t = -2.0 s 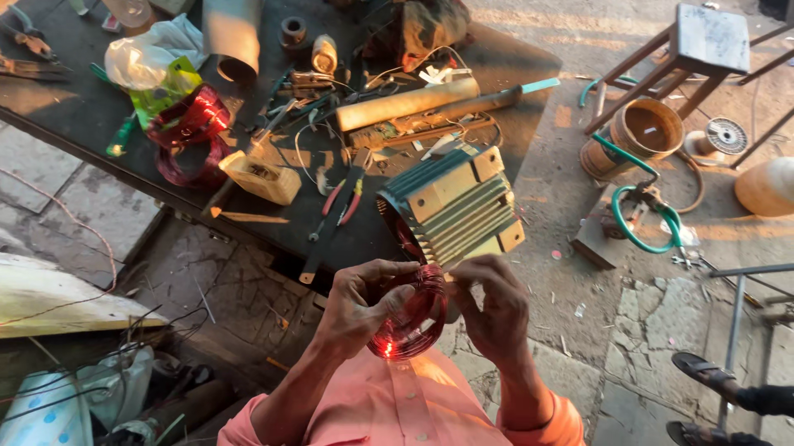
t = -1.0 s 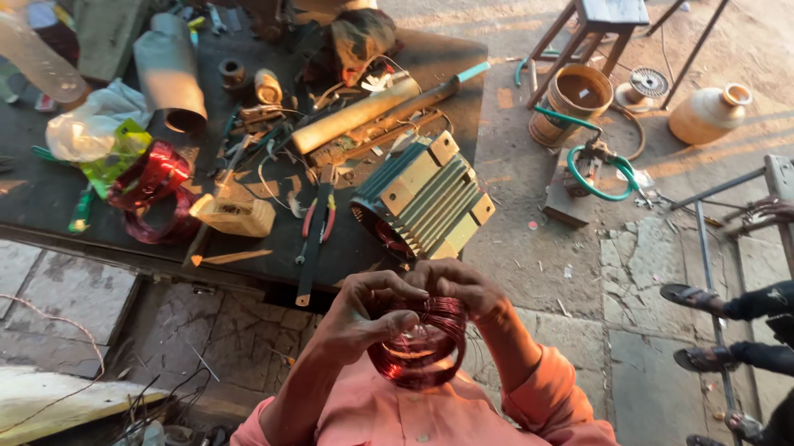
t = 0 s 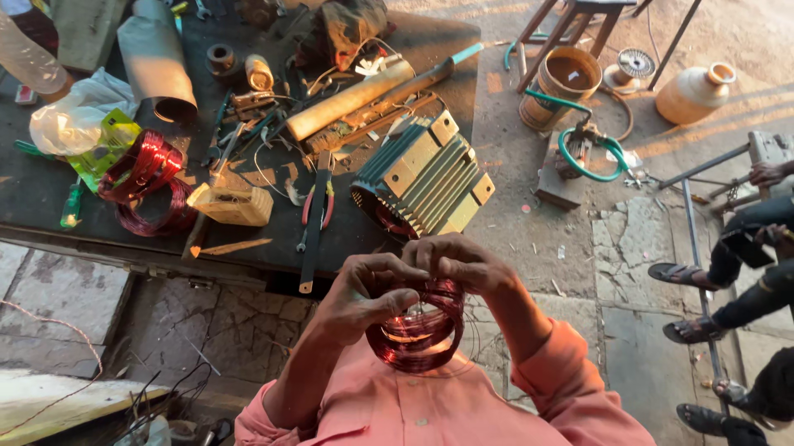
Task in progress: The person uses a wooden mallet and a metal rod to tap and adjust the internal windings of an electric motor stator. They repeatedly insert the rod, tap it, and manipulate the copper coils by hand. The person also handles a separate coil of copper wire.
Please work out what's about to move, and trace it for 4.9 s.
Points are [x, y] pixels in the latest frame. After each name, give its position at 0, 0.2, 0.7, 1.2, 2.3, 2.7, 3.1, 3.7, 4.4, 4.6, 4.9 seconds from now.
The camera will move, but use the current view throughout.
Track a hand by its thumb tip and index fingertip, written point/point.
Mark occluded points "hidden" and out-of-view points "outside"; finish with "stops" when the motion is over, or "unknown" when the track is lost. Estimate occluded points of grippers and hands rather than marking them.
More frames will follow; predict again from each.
red copper wire coil bundle: [417, 325] [414, 328] [406, 313] [416, 320] [432, 278] [406, 267] [412, 281] [449, 295] [575, 250] stops
left hand: [414, 299]/[421, 280] [410, 300]/[417, 279] [411, 281]/[411, 267] [412, 287]/[413, 275] [434, 265]/[426, 241] [411, 294]/[414, 242] [399, 290]/[397, 243] [424, 286]/[432, 258] [542, 243]/[538, 195] [556, 237]/[550, 189] [576, 241]/[572, 200]
right hand: [451, 264]/[434, 279] [446, 263]/[442, 274] [424, 305]/[421, 295] [442, 256]/[439, 267] [400, 328]/[410, 280] [413, 327]/[407, 303] [416, 314]/[404, 288] [456, 328]/[444, 318] [575, 286]/[561, 275] [574, 282]/[561, 273] [556, 287]/[553, 274]

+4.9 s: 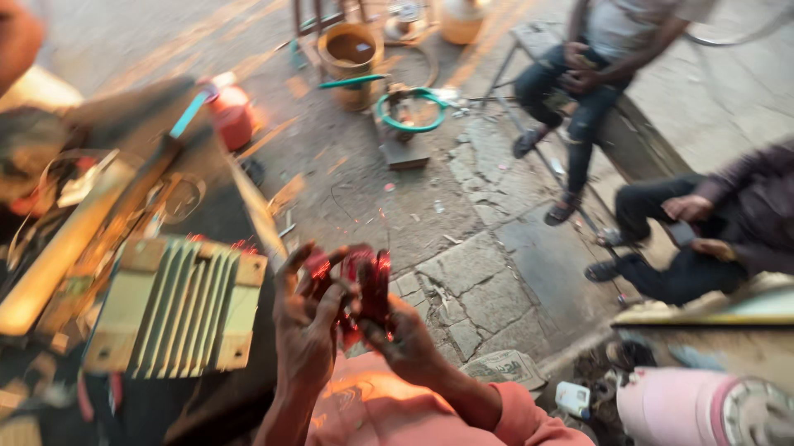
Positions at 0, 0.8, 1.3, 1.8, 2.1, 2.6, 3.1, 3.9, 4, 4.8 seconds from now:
red copper wire coil bundle: [352, 290] [368, 302] [365, 310] [386, 298] [339, 314] [328, 320] [323, 322] [308, 269] [305, 258] [271, 247]
left hand: [336, 288]/[313, 247] [325, 296]/[301, 242] [331, 307]/[328, 258] [328, 316]/[338, 293] [356, 340]/[350, 322] [355, 349]/[346, 343] [344, 348]/[347, 339] [322, 277]/[324, 276] [309, 268]/[311, 265] [276, 249]/[277, 233]
right hand: [363, 324]/[356, 312] [392, 306]/[373, 297] [388, 312]/[376, 307] [386, 309]/[379, 322] [346, 353]/[336, 348] [331, 368]/[331, 373] [319, 381]/[318, 347] [331, 301]/[320, 294] [332, 287]/[327, 284] [318, 286]/[311, 265]

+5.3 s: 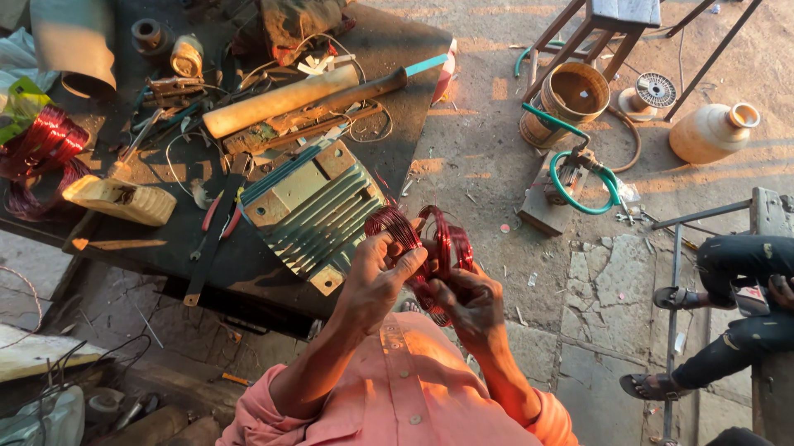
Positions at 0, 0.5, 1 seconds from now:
left hand: [423, 248]/[425, 245] [404, 243]/[385, 215] [447, 274]/[431, 260]

